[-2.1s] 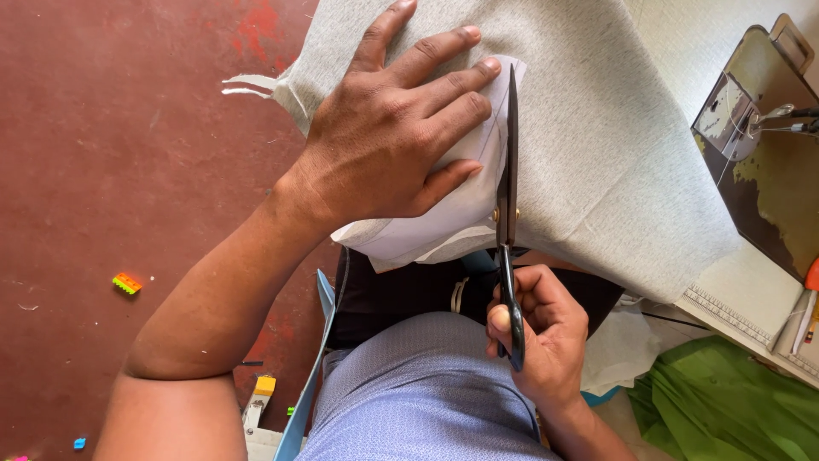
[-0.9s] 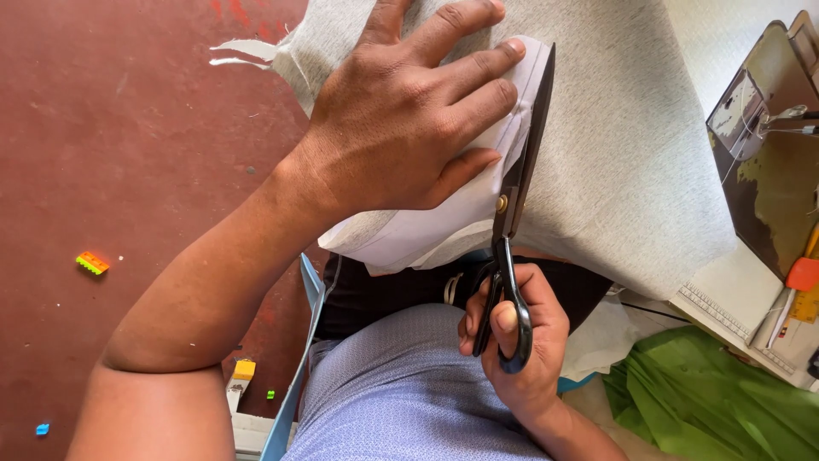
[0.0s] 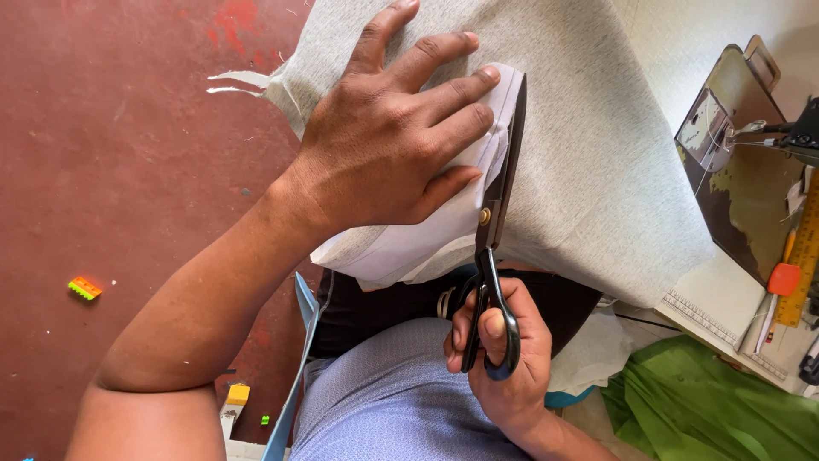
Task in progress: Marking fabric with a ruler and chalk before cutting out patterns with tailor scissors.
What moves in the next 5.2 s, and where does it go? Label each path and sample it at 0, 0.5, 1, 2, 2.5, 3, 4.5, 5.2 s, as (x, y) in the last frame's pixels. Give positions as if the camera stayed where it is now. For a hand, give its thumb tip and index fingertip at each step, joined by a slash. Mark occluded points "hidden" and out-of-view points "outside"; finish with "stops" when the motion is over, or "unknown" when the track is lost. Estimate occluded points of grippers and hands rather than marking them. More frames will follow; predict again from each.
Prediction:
black tailor scissors: (491, 220) (490, 218) (503, 200) (503, 189) (600, 292) (728, 364) (593, 293) (607, 251)
large grey fabric sheet: (582, 141) (591, 144) (606, 141) (609, 141) (597, 170) (535, 144) (601, 158) (598, 150)
white and grey collar piece: (429, 230) (433, 229) (442, 228) (443, 227) (449, 243) hidden (514, 206) (514, 208)
left hand: (496, 171)/(475, 119) (503, 172)/(477, 121) (502, 168)/(482, 119) (503, 171)/(483, 118) (516, 137)/(530, 48) (616, 80)/(580, 12) (550, 202)/(541, 119) (547, 207)/(534, 111)
right hand: (492, 315)/(471, 307) (492, 311)/(468, 306) (502, 290)/(477, 289) (497, 271)/(483, 280) (605, 395)/(610, 373) outside/(697, 421) (635, 381)/(611, 360) (646, 332)/(638, 305)

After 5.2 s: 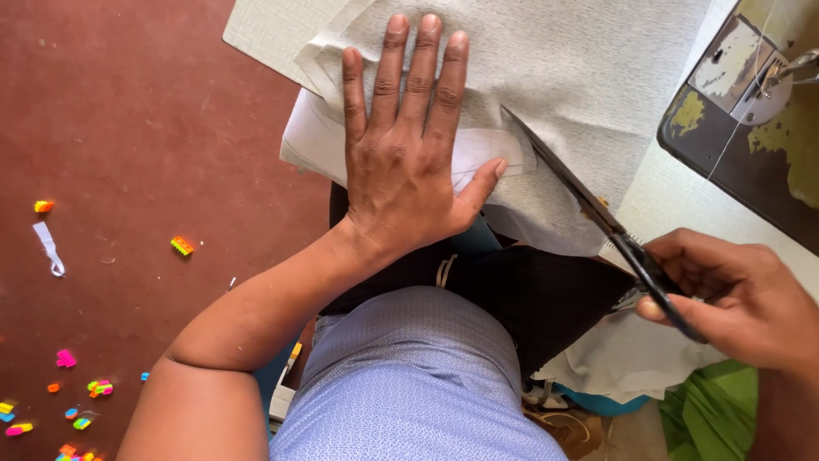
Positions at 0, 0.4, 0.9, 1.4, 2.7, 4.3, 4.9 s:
black tailor scissors: (601, 215) (607, 175) (595, 139) (594, 113) (470, 77) outside (677, 128)
large grey fabric sheet: (550, 83) (555, 66) (577, 18) outside (526, 9) (535, 109) (482, 70)
white and grey collar piece: (461, 154) (329, 143) (321, 154) (307, 166) (320, 159) (466, 304) (421, 316)
left hand: (510, 156)/(459, 40) (506, 163)/(477, 1) (521, 170)/outside (515, 113)/outside (514, 193)/(449, 140) (575, 406)/(599, 352) (548, 181)/(579, 85)
right hand: (638, 309)/(636, 279) (668, 261)/(650, 201) (663, 217)/(634, 157) (648, 189)/(618, 134) (535, 153)/(537, 127) outside (683, 239)/(728, 194)

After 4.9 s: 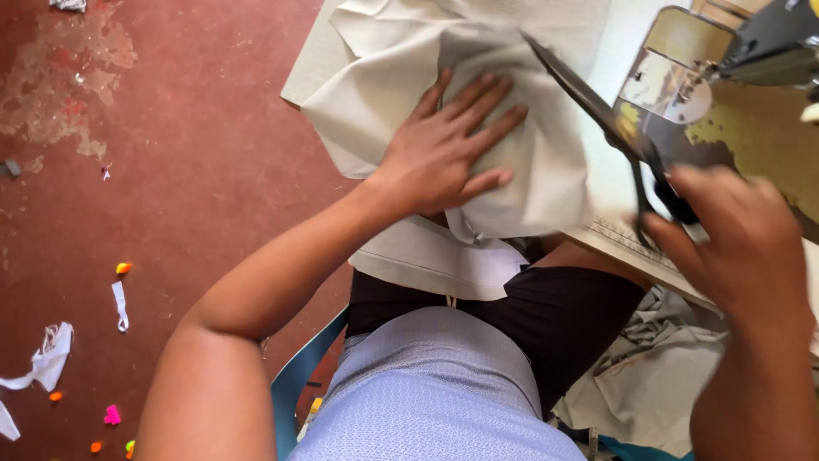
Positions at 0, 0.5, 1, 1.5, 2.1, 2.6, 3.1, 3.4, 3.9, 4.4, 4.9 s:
black tailor scissors: (624, 134) hidden hidden hidden (809, 196) stops
large grey fabric sheet: (461, 109) (487, 98) (525, 82) (460, 119) (446, 123) (405, 167) (436, 198) (415, 257) (440, 107) (534, 118) (539, 79)

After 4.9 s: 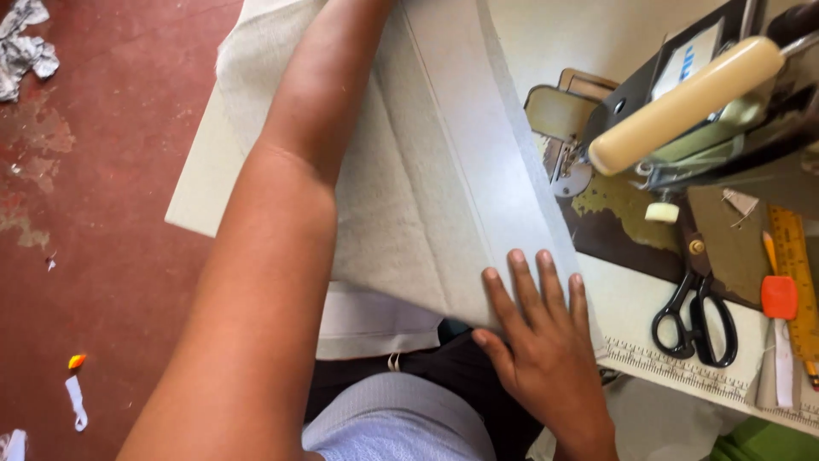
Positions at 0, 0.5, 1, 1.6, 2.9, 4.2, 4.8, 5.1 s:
black tailor scissors: (695, 251) (695, 251) (692, 250) (674, 287) (477, 373) (470, 375) (467, 378) (468, 384)
large grey fabric sheet: (422, 166) (418, 161) (396, 208) (387, 235) (386, 247) (373, 256) (379, 288) (380, 291)
left hand: (439, 95)/(437, 73) (470, 81)/(479, 50) (443, 265)/(448, 189) (438, 284)/(445, 254) (439, 305)/(437, 275) (427, 317)/(431, 318) (424, 366)/(433, 360) (425, 374)/(430, 369)
right hand: (476, 335)/(488, 272) (443, 364)/(465, 286) (664, 333)/(688, 311) (663, 379)/(682, 361) outside/(477, 440) outside/(467, 450) outside/(461, 454) outside/(462, 459)

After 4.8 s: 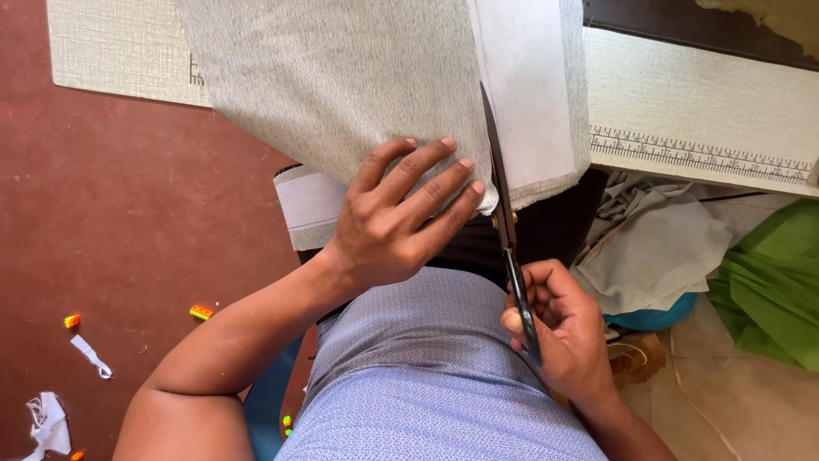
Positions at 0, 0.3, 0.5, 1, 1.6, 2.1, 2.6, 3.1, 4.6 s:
black tailor scissors: (504, 222) (506, 228) (501, 223) (496, 217) (494, 214) (497, 208) (493, 199) (490, 185) (483, 150)
large grey fabric sheet: (397, 90) (398, 96) (399, 107) (386, 86) (381, 99) (385, 108) (385, 110) (379, 106) (381, 37)
left hand: (470, 195)/(477, 189) (471, 207)/(475, 201) (475, 233)/(476, 225) (461, 254)/(471, 246) (462, 270)/(463, 264) (458, 270)/(457, 269) (449, 272)/(454, 267) (460, 287)/(454, 270) (455, 71)/outside
right hand: (506, 309)/(512, 297) (509, 317)/(513, 302) (503, 310)/(508, 294) (497, 306)/(501, 293) (493, 304)/(501, 292) (496, 295)/(505, 288) (492, 290)/(501, 279) (491, 276)/(499, 267) (486, 231)/(494, 235)

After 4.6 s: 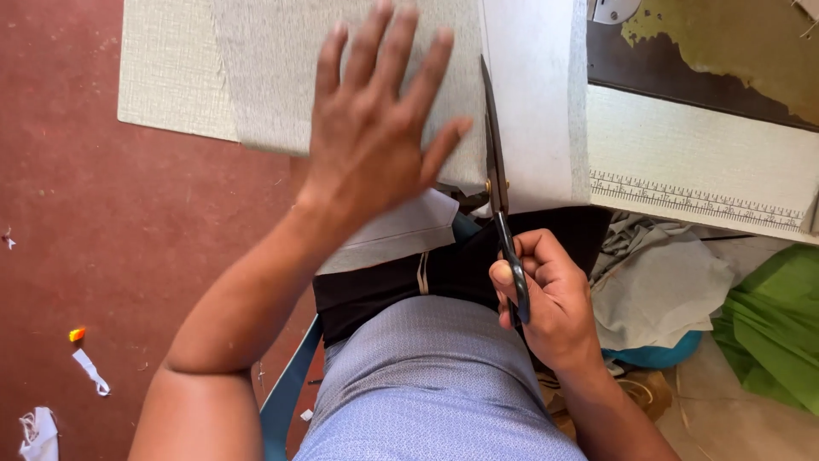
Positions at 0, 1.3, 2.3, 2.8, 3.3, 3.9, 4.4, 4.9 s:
black tailor scissors: (496, 190) (495, 186) (494, 172) (517, 247) (519, 117) (536, 284) (476, 228) (476, 218)
large grey fabric sheet: (409, 90) (415, 74) (433, 82) (383, 85) (341, 88) (419, 115) (404, 111) (396, 103)
left hand: (474, 121)/(448, 24) (468, 118)/outside (472, 176)/(449, 61) unknown
right hand: (498, 265)/(505, 268) (498, 261)/(502, 265) (484, 244)/(502, 255) (532, 338)/(541, 325) (511, 225)/(526, 185) (597, 385)/(565, 343) (502, 320)/(499, 293) (484, 304)/(501, 287)

